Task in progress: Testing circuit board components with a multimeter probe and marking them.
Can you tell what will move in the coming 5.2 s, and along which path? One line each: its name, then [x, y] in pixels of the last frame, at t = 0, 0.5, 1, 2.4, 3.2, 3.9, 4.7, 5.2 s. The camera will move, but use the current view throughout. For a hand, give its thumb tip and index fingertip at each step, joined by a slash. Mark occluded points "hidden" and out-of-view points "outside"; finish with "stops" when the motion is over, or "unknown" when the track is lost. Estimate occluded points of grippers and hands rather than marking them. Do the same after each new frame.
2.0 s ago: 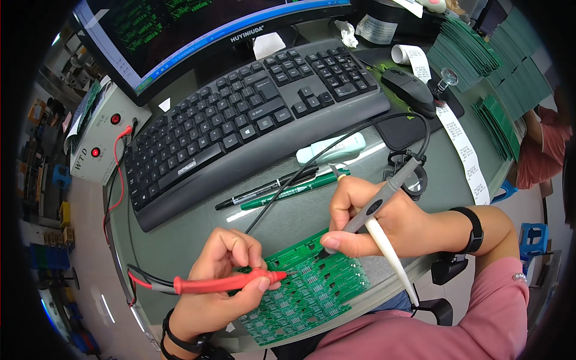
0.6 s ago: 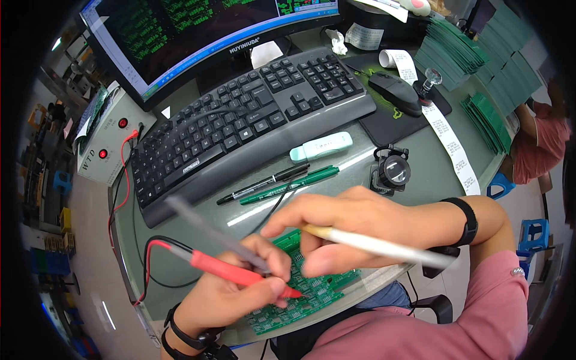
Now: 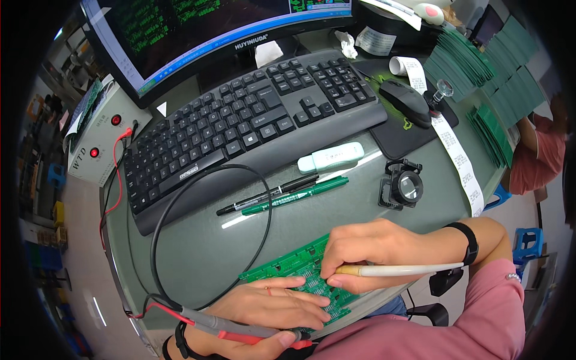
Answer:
red multimeter probe: [261, 339] [262, 339] [264, 338] [213, 294] [215, 287] stops
gray multimeter probe: [241, 328] [242, 328] [242, 328] [189, 254] [191, 245] stops
white scraper tool with yellow tip: [396, 270] [392, 268] [393, 274] [439, 213] [402, 260] [389, 263] [377, 265] [377, 268]
green marker pen: [296, 195] [296, 195] [296, 195] [321, 215] [394, 219] [391, 232] [388, 245] [392, 254]
green marker cap: [252, 210] [252, 210] [252, 210] [250, 267] [251, 261] [262, 271] stops
left hand: [290, 336]/[325, 326] [294, 338]/[325, 325] [297, 335]/[324, 324] [227, 262]/[258, 290] [232, 257]/[240, 300] [245, 268]/[251, 304] stops
right hand: [338, 285]/[335, 272] [334, 278]/[340, 264] [332, 277]/[337, 270] [379, 209]/[372, 188] [347, 265]/[352, 247] unknown

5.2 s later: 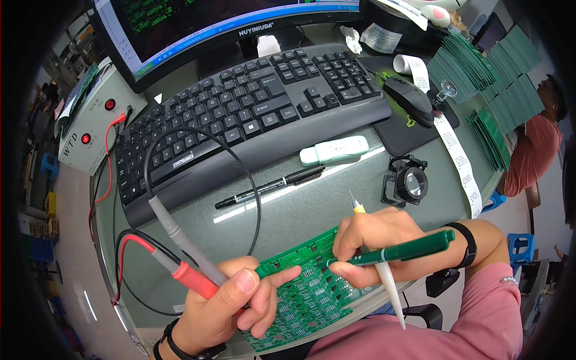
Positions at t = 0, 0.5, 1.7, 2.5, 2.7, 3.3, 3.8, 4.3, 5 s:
red multimeter probe: [209, 289] [209, 290] [218, 291] [223, 295] [211, 279] [218, 300] [235, 278] [246, 291] [247, 292]
gray multimeter probe: [185, 243] [186, 244] [200, 246] [204, 246] [203, 229] [364, 223] [387, 205] [384, 224] [387, 229]
white scraper tool with yellow tip: [383, 266] [384, 267] [415, 233] [358, 248] [363, 221] [415, 247] [402, 243] [392, 254] [392, 257]
green marker pen: [396, 252] [397, 253] [385, 195] [325, 210] [326, 173] [335, 211] stops
green marker cap: [261, 271] [261, 272] [264, 258] [269, 240] [287, 133] [299, 195] stops
left hand: [246, 266]/[252, 307] [245, 266]/[252, 307] [255, 272]/[264, 304] [263, 273]/[278, 294] [242, 254]/[252, 273] [204, 258]/[261, 267] [267, 269]/[245, 246] [282, 283]/[252, 256] [283, 281]/[251, 256]
right hand: [334, 275]/[347, 256] [334, 277]/[349, 260] [344, 234]/[347, 217] [292, 248]/[296, 235] [327, 215]/[345, 184] [322, 258]/[343, 233] [343, 240]/[356, 225] [337, 259]/[350, 237] [339, 262]/[352, 242]

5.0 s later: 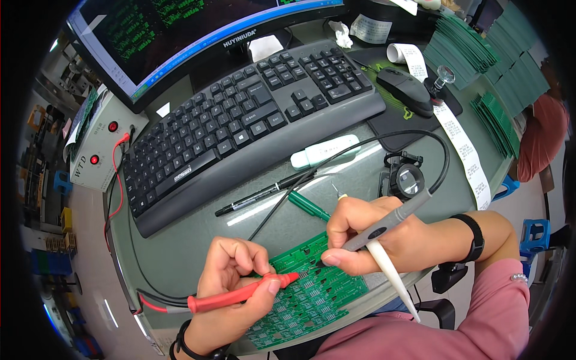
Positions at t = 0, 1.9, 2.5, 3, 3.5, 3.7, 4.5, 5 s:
red multimeter probe: [243, 293] [249, 301] [243, 295] [245, 295] [245, 293] [245, 293] [280, 272] hidden
gray multimeter probe: [377, 231] [380, 238] [379, 238] [381, 238] [382, 241] [382, 243] [312, 240] [298, 238]
white scraper tool with yellow tip: [383, 260] [381, 264] [380, 264] [381, 264] [382, 264] [382, 265] [336, 273] [322, 269]
left hand: [277, 283]/[246, 260] [283, 284]/[249, 267] [278, 281]/[245, 263] [280, 282]/[246, 263] [281, 280]/[245, 261] [281, 280]/[245, 261] [261, 273]/[241, 264] [259, 272]/[236, 263]
right hand: [327, 266]/[343, 245] [327, 267]/[344, 245] [326, 268]/[342, 245] [327, 268]/[343, 245] [328, 269]/[345, 248] [328, 269]/[345, 249] [302, 263]/[317, 239] [298, 263]/[305, 234]

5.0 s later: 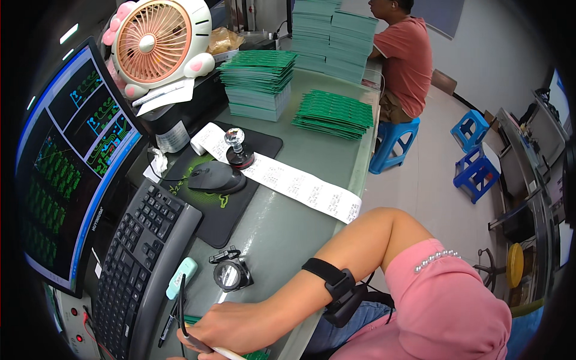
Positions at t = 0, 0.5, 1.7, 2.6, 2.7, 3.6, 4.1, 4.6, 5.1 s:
gray multimeter probe: [197, 343] [199, 345] outside outside stops
white scraper tool with yellow tip: [229, 354] [232, 356] [252, 333] [244, 327] [244, 327] [250, 328] [251, 327] [241, 317] [242, 318]
right hand: [210, 357]/[200, 339] [210, 358]/[200, 340] [230, 356]/[225, 352] [230, 359]/[227, 350] [230, 358]/[227, 349] [231, 354]/[230, 345] stops

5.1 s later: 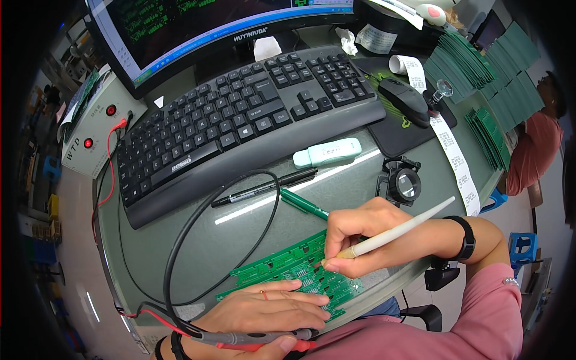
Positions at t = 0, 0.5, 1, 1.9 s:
white scraper tool with yellow tip: [391, 235] [383, 218] [380, 215] [382, 221]

